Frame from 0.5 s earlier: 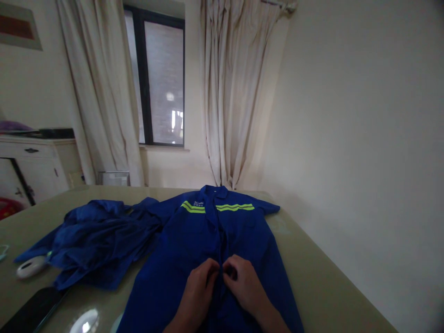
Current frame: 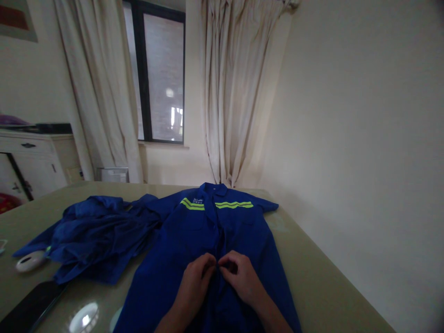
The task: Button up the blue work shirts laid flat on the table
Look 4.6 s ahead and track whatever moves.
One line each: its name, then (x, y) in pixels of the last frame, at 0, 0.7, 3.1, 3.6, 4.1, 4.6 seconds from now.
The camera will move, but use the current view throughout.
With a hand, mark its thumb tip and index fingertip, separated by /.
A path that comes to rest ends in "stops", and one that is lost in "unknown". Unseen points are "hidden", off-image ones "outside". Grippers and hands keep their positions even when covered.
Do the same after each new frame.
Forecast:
blue work shirt with reflective stripes: (214, 248) (214, 249) (212, 268) (214, 273) (216, 274) (218, 255)
right hand: (222, 268)/(217, 266) (222, 268)/(217, 269) outside outside (251, 288)/(250, 283) (231, 272)/(221, 259)

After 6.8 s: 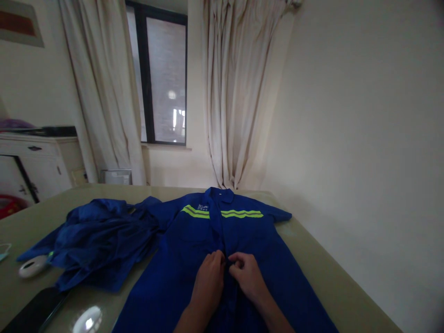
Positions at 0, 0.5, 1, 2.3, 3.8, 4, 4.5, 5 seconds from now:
blue work shirt with reflective stripes: (222, 256) (222, 256) (221, 256) (222, 255) (225, 266) (227, 263) (229, 265) (228, 267)
left hand: (219, 262)/(226, 266) (217, 263)/(224, 264) (219, 261)/(225, 262) (221, 261)/(229, 255) (216, 254)/(217, 256) (226, 249)/(224, 250) (225, 255)/(229, 254) (226, 251)/(231, 255)
right hand: (233, 269)/(227, 263) (228, 256)/(224, 264) (230, 259)/(227, 261) (227, 255)/(226, 259) (233, 256)/(232, 253) (238, 250)/(237, 253) (236, 251)/(232, 249) (233, 248)/(231, 249)

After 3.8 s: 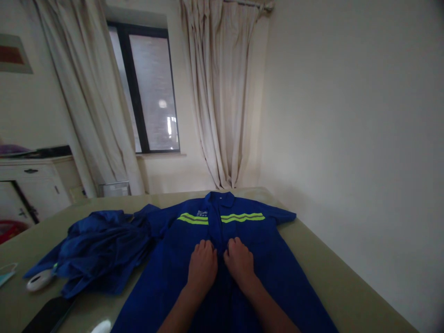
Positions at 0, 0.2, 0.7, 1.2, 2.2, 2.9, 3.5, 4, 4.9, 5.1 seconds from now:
left hand: (212, 249)/(213, 252) (222, 244)/(220, 245) (221, 249)/(225, 248) (221, 246)/(227, 248) (219, 245)/(224, 245) (222, 242)/(225, 243) (221, 245)/(225, 244) (220, 247)/(223, 246) (191, 254)/(192, 246) (161, 261)/(160, 260)
right hand: (228, 250)/(227, 248) (233, 244)/(232, 246) (230, 244)/(226, 244) (227, 242)/(226, 243) (225, 241)/(223, 247) (224, 245)/(225, 247) (226, 245)/(225, 246) (226, 242)/(225, 246) (254, 241)/(253, 238) (279, 257)/(281, 247)

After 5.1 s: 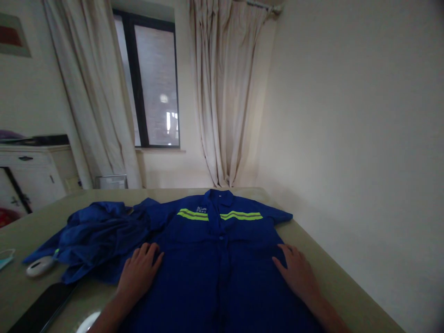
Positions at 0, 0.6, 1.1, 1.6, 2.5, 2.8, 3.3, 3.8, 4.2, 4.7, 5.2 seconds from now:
blue work shirt with reflective stripes: (221, 257) (219, 267) (220, 258) (223, 258) (221, 257) stops
left hand: (161, 254)/(159, 253) (168, 272)/(173, 271) (209, 230)/(208, 227) (219, 235)/(223, 235) (215, 237)/(220, 235) (216, 235)/(222, 235) (215, 236)/(221, 238) (215, 235)/(220, 237) (215, 235)/(220, 236) (214, 234)/(220, 234) (214, 233)/(219, 232)
right hand: (275, 255)/(276, 246) (241, 241)/(243, 239) (230, 229)/(226, 229) (238, 227)/(230, 225) (229, 240)/(227, 240) (228, 230)/(226, 232) (222, 236)/(221, 236) (222, 236)/(221, 235) stops

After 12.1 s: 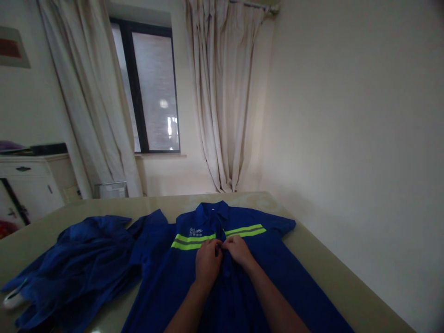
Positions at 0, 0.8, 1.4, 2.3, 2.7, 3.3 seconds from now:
blue work shirt with reflective stripes: (225, 274) (227, 278) (226, 284) (227, 279) stops
left hand: (217, 249)/(222, 245) (220, 247)/(222, 246) (215, 266)/(216, 248) (220, 241)/(222, 229) (221, 239)/(223, 235) (218, 240)/(222, 236)
right hand: (224, 246)/(223, 249) (224, 244)/(224, 248) (230, 266)/(226, 255) (235, 228)/(234, 224) (232, 228)/(234, 225) (225, 229)/(227, 231)

